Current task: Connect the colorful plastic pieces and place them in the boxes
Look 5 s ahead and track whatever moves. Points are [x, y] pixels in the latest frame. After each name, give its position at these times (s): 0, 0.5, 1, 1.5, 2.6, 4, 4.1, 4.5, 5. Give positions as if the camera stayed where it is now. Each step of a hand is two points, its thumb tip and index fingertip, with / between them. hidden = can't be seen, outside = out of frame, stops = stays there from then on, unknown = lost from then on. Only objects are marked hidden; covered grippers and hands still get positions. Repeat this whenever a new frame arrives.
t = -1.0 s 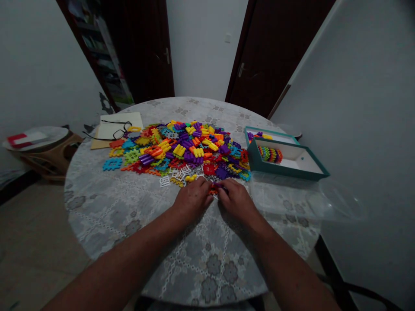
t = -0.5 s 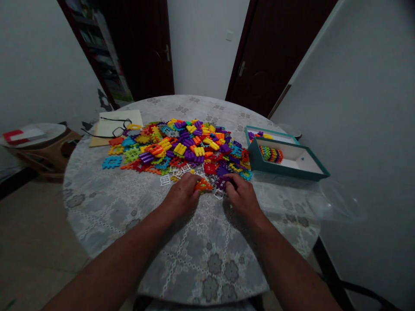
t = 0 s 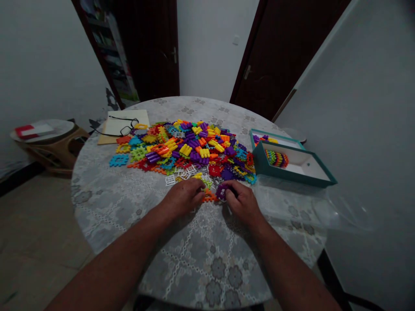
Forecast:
purple gear piece stack: [222, 192] [218, 194] [214, 191] [204, 178] [199, 176] [203, 180] stops
yellow ridged block: [198, 176] [197, 174] [214, 182] [222, 177] [230, 159] hidden hidden hidden hidden
left hand: [202, 192]/[205, 192] [193, 179]/[195, 176] [210, 190]/[214, 187] [201, 179]/[205, 173] [195, 176]/[198, 175] [202, 183]/[205, 178] stops
right hand: [228, 190]/[220, 186] [223, 193]/[215, 188] [217, 193]/[216, 176] [223, 185]/[221, 182] [234, 163]/[231, 161] [215, 189]/[205, 173] [217, 187]/[207, 171] [214, 179]/[216, 179] [221, 174]/[217, 175]

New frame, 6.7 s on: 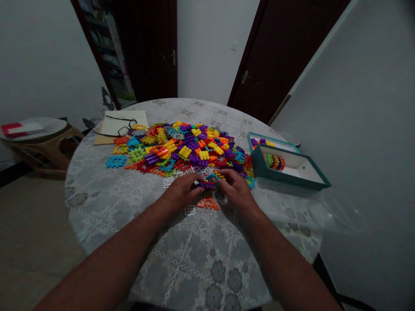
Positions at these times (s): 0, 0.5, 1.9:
right hand: [218, 179]/[216, 174] [212, 184]/[207, 182] [205, 189]/[204, 178]

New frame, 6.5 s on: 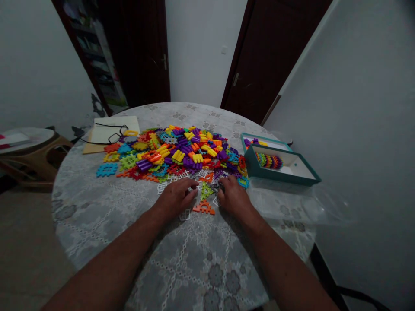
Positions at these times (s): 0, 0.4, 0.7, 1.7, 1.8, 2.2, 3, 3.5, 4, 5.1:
gray gear piece stack: [220, 178] [218, 180] [211, 188] [202, 194] [203, 195] [207, 191] [201, 189] [203, 190] [199, 189] [202, 191]
left hand: [196, 190]/[199, 187] [197, 190]/[200, 186] [198, 191]/[202, 182] [196, 199]/[204, 192] [196, 199]/[204, 191] [196, 199]/[205, 187] [197, 191]/[200, 191] [195, 190]/[199, 189] [195, 192]/[201, 189] [197, 193]/[202, 186]
right hand: [222, 190]/[219, 184] [218, 190]/[216, 186] [216, 192]/[212, 188] [212, 201]/[204, 194] [212, 200]/[205, 193] [211, 198]/[206, 186] [218, 182]/[220, 179] [213, 188]/[205, 186] [226, 182]/[218, 177] [210, 195]/[202, 187]

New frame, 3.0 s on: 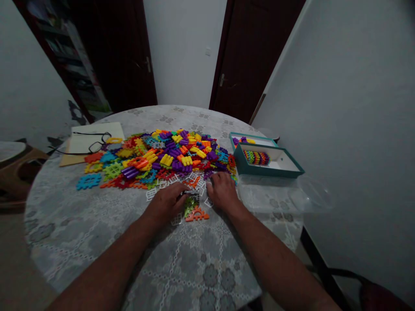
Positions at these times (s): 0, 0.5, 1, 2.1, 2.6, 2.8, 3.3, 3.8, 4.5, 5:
purple triangle piece: hidden hidden hidden hidden hidden hidden hidden [216, 168] [203, 183] [209, 200]
right hand: [209, 183]/[211, 180] [203, 190]/[195, 188] [217, 182]/[208, 178] [201, 197]/[193, 190] [213, 188]/[205, 182] [213, 190]/[210, 182] [213, 183]/[214, 174] [210, 180]/[214, 174] [208, 188]/[204, 179] [208, 183]/[204, 184]

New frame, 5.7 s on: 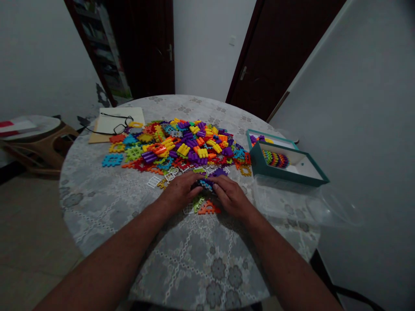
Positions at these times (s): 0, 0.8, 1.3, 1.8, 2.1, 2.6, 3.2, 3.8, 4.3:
gray gear piece stack: [206, 186] [190, 167] [204, 190] [206, 190] [205, 187] [205, 188] [205, 186] [202, 183] [204, 187]
left hand: [201, 188]/[207, 180] [190, 169]/[188, 164] [201, 191]/[206, 187] [203, 192]/[208, 188] [201, 189]/[206, 183] [202, 190]/[207, 184] [200, 189]/[206, 181] [198, 187]/[204, 181] [200, 190]/[205, 185]
right hand: [214, 186]/[205, 182] [216, 185]/[216, 176] [218, 186]/[217, 185] [222, 190]/[218, 189] [223, 190]/[215, 181] [231, 177]/[227, 177] [216, 185]/[211, 183] [234, 180]/[226, 174] [218, 190]/[216, 189]

